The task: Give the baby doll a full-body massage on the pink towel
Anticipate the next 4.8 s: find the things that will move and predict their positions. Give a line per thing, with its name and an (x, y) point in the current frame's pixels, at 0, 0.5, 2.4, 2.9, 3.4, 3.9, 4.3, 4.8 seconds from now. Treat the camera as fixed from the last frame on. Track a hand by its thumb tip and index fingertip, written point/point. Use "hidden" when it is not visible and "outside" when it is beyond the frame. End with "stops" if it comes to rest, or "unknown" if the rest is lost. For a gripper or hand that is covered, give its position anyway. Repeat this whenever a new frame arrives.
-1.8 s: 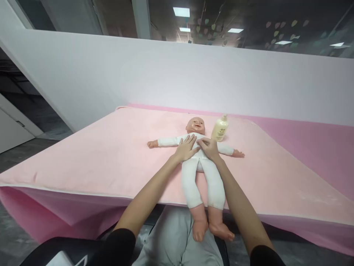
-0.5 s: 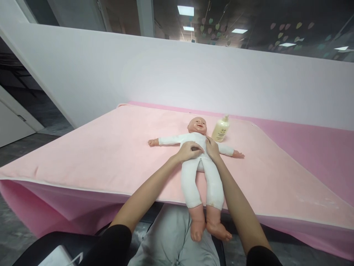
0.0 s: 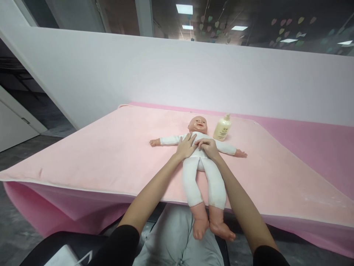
left hand: (198, 143)/(197, 135) (189, 138)/(187, 136) (179, 135)/(169, 123) (186, 140)/(193, 133) (171, 133)/(160, 127) (183, 141)/(190, 131) (182, 141)/(190, 130) unknown
right hand: (203, 145)/(200, 148) (201, 140)/(203, 135) (220, 138)/(234, 130) (212, 144)/(205, 133) unknown

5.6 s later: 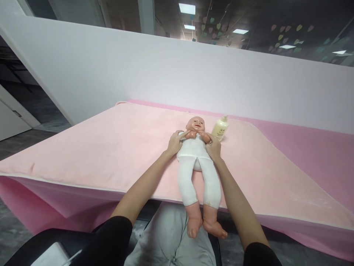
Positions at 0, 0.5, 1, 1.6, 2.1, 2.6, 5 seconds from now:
right hand: (209, 145)/(205, 133) (221, 139)/(223, 136) (215, 141)/(218, 135) (210, 141)/(211, 134) (226, 143)/(230, 141) (208, 144)/(204, 135) (214, 141)/(215, 135)

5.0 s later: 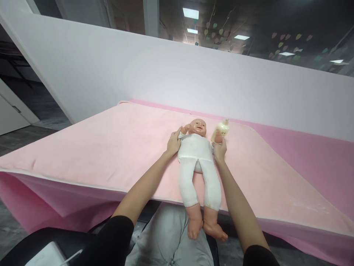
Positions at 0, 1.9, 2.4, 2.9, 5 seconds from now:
left hand: (181, 139)/(182, 128) (180, 140)/(186, 130) (180, 139)/(184, 129) (175, 134)/(163, 126) (146, 132)/(135, 128)
right hand: (215, 144)/(216, 137) (210, 146)/(208, 139) (210, 145)/(209, 138) (222, 144)/(232, 138) (246, 151)/(242, 149)

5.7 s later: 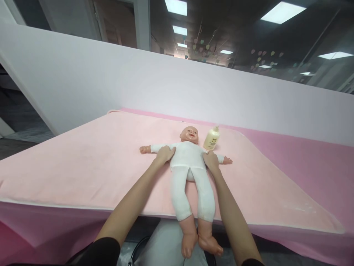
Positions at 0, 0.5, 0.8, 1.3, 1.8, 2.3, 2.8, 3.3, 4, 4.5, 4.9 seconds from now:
left hand: (175, 148)/(172, 155) (169, 144)/(169, 143) (167, 141)/(167, 141) (178, 143)/(178, 145) (177, 143)/(175, 149) (174, 150)/(174, 147) (175, 149)/(176, 145) (177, 143)/(175, 149) (174, 149)/(176, 146) (175, 147)/(176, 144) (177, 143)/(174, 150)
right hand: (205, 154)/(205, 156) (213, 150)/(221, 148) (213, 150)/(221, 145) (205, 150)/(207, 140) (203, 150)/(203, 141) (206, 153)/(204, 144) (206, 155)/(205, 150) (204, 147)/(203, 146) (206, 155)/(205, 149) (206, 152)/(206, 146) (204, 147)/(204, 147)

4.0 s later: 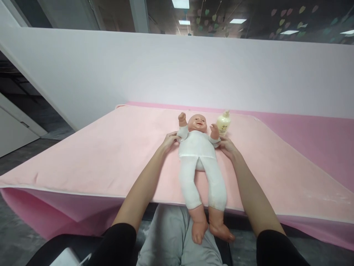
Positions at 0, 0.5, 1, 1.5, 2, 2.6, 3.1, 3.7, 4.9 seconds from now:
right hand: (216, 143)/(214, 137) (215, 139)/(215, 133) (213, 135)/(213, 134) (217, 143)/(215, 135) (218, 142)/(215, 134) (214, 135)/(213, 134) (216, 145)/(214, 138) (218, 138)/(216, 133) (218, 142)/(216, 134)

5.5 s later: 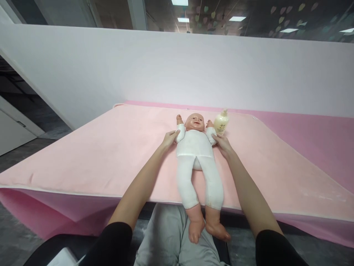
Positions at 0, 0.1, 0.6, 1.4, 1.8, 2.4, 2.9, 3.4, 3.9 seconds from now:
left hand: (180, 131)/(181, 134) (180, 132)/(182, 132) (176, 143)/(175, 140) (181, 131)/(180, 136) (179, 141)/(181, 134) (180, 133)/(182, 133) (181, 131)/(181, 134) (176, 143)/(173, 141) (180, 132)/(181, 132)
right hand: (211, 135)/(210, 133) (212, 137)/(211, 133) (215, 142)/(219, 143) (211, 134)/(211, 133) (213, 143)/(212, 136) (214, 139)/(213, 132) (211, 135)/(211, 133) (215, 145)/(217, 143) (213, 137)/(211, 134)

